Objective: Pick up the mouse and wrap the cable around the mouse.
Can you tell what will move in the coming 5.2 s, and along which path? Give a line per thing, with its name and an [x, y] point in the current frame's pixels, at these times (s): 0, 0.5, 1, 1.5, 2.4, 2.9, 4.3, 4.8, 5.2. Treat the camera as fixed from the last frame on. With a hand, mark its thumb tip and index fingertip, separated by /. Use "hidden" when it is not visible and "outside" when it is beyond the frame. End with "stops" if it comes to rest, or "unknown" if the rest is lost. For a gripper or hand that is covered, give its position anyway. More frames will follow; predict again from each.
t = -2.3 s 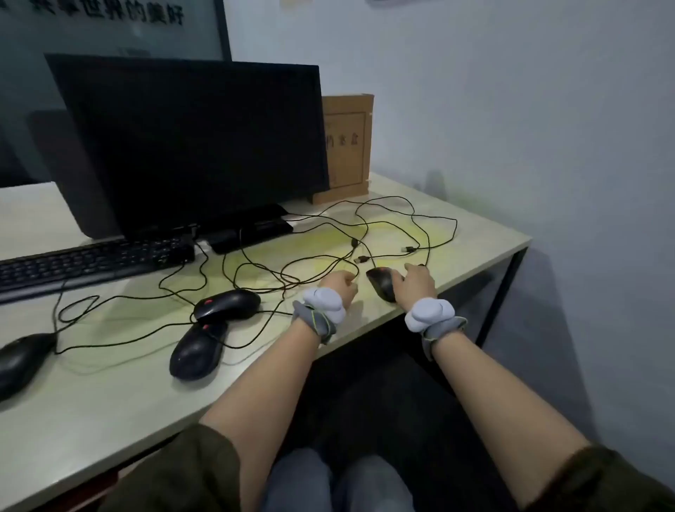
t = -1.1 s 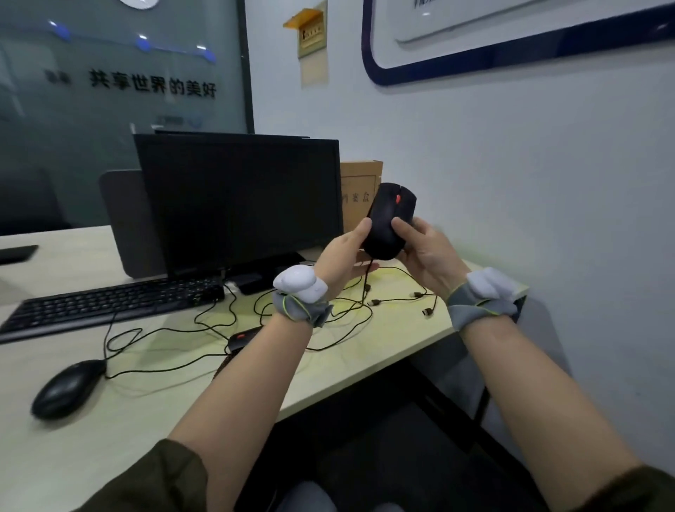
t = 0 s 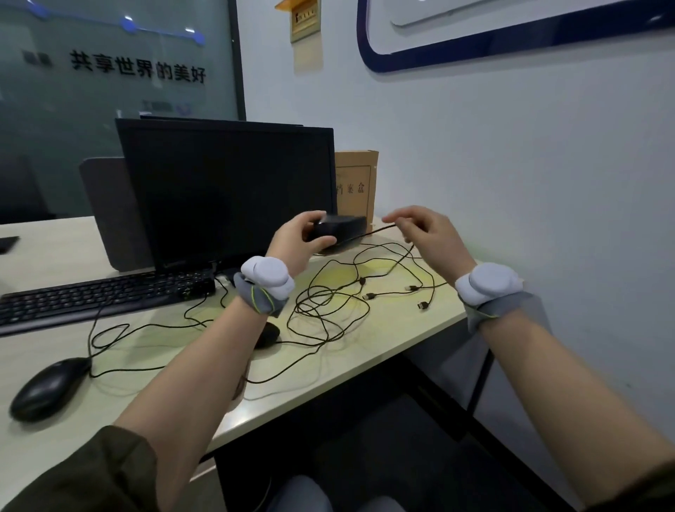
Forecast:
black wired mouse with red wheel: [337, 230] [389, 235] [347, 252] [380, 265] [372, 257] [365, 200] [381, 188] [351, 220] [380, 237]
left hand: [332, 237]/[325, 213] [353, 228]/[369, 219] [342, 241]/[336, 231] [349, 240]/[369, 238] [350, 237]/[354, 231] [333, 198]/[343, 201] [337, 189]/[358, 187] [331, 209]/[330, 206] [344, 216]/[365, 219]
right hand: [398, 217]/[384, 217] [393, 244]/[387, 256] [363, 271]/[354, 273] [368, 231]/[369, 234] [367, 224]/[371, 224] [354, 270]/[344, 265] [375, 235]/[366, 248] [373, 217]/[371, 224] [398, 206]/[395, 207]

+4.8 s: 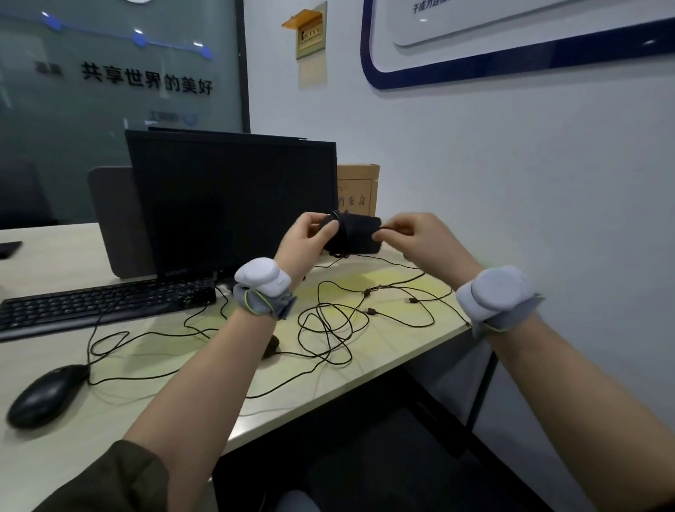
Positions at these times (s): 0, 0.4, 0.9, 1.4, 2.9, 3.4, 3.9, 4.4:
black wired mouse with red wheel: [352, 233] [381, 251] [341, 234] [399, 241] [359, 235] [373, 287] [386, 224] [373, 282]
left hand: [333, 222]/[332, 219] [346, 229]/[366, 232] [333, 224]/[327, 219] [361, 230]/[381, 231] [341, 223]/[335, 222] [363, 266]/[365, 258] [349, 220]/[365, 226] [357, 258]/[361, 258]
right hand: [374, 231]/[372, 238] [398, 221]/[396, 222] [366, 250]/[364, 254] [407, 239]/[399, 233] [373, 269]/[371, 281] [394, 237]/[389, 245] [386, 260]/[377, 274] [382, 259]/[381, 258]

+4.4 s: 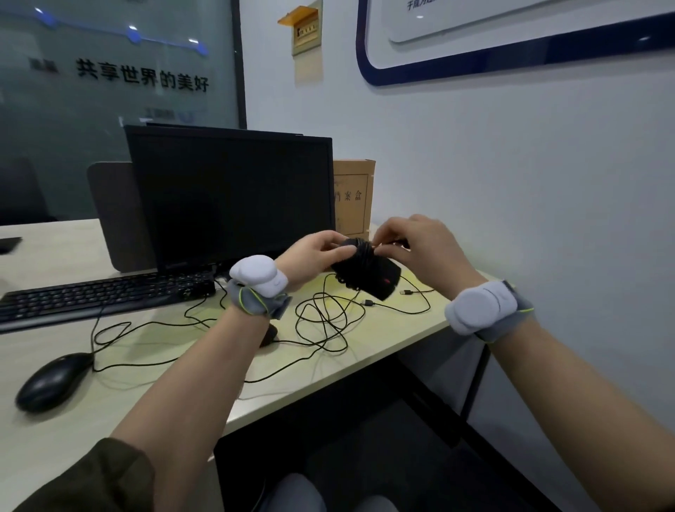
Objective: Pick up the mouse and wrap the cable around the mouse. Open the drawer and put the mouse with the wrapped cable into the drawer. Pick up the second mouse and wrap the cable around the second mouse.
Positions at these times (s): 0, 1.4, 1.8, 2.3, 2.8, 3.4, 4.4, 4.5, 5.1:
black wired mouse with red wheel: [366, 269] [178, 484] [180, 493] outside outside outside hidden hidden hidden
left hand: [351, 247]/[355, 247] [156, 506]/[153, 486] outside outside [95, 509]/outside outside [151, 470]/[136, 491] [174, 402]/[161, 425] [264, 340]/[246, 326]
right hand: [375, 247]/[373, 246] [151, 456]/[156, 460] [159, 455]/[161, 469] [126, 505]/outside [103, 494]/[108, 511] [124, 494]/[149, 485] [175, 447]/[184, 464] [204, 404]/[211, 421] [286, 299]/[285, 308]

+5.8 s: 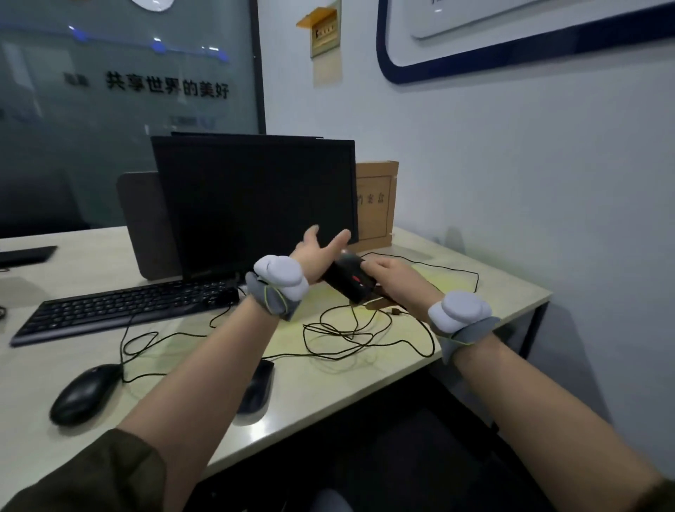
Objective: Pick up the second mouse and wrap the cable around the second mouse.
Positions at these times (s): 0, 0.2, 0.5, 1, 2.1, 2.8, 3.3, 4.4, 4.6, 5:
black wired mouse with red wheel: [350, 277] [376, 274] [357, 245] [368, 221] [341, 232] [352, 230] [379, 299] [308, 242] [313, 245] [340, 254]
left hand: [350, 235]/[324, 232] [380, 295]/[388, 246] [368, 226]/[369, 241] [357, 231]/[373, 239] [335, 237]/[323, 214] [338, 225]/[331, 218] [358, 267]/[372, 268] [289, 241]/[287, 240] [301, 242]/[294, 237] [334, 247]/[330, 231]
right hand: [358, 263]/[350, 274] [386, 255]/[373, 270] [407, 238]/[393, 244] [379, 248]/[369, 252] [410, 219]/[404, 220] [354, 310]/[343, 308] [380, 261]/[381, 255] [376, 288]/[370, 268] [375, 296]/[363, 307] [387, 252]/[371, 254]

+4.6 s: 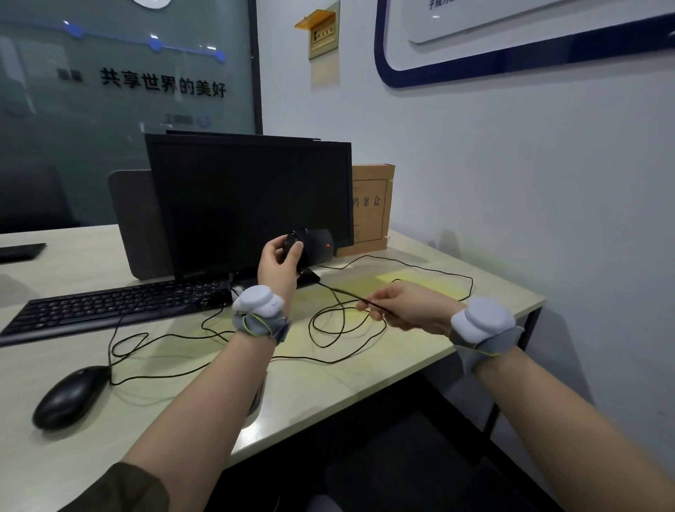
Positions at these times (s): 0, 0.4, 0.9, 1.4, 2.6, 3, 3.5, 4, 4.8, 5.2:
black wired mouse with red wheel: [309, 247] [336, 256] [372, 286] [353, 231] [348, 234] [348, 265] [389, 265] [342, 257] [363, 236] [361, 255]
left hand: [296, 244]/[289, 238] [330, 249]/[326, 233] [348, 260]/[363, 257] [329, 230]/[333, 230] [322, 233]/[321, 232] [333, 250]/[331, 240] [349, 249]/[370, 250] [319, 247]/[318, 243] [331, 238]/[342, 241] [344, 243]/[337, 235]
right hand: [370, 300]/[358, 310] [384, 255]/[367, 256] [390, 243]/[386, 239] [339, 296]/[333, 300] [345, 297]/[343, 303] [364, 252]/[359, 263] [388, 251]/[379, 255] [372, 258]/[363, 273] [366, 284]/[356, 290] [371, 282]/[370, 295]

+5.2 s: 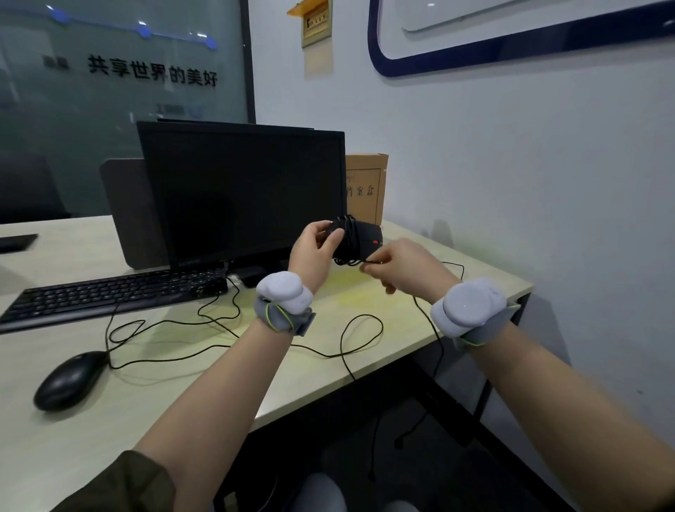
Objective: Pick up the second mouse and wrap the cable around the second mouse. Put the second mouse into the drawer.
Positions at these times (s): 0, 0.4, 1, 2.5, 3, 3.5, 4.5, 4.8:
black wired mouse with red wheel: [353, 240] [386, 265] [378, 224] [383, 242] [329, 248] [311, 360] outside outside
left hand: [337, 228]/[330, 221] [362, 244]/[367, 240] [338, 227]/[356, 228] [342, 231]/[360, 238] [307, 236]/[307, 234] [294, 321]/[310, 317] outside outside
right hand: [362, 265]/[362, 278] [374, 235]/[378, 233] [370, 249]/[364, 252] [387, 249]/[385, 253] [361, 266]/[346, 273] [320, 326]/[325, 321] outside outside

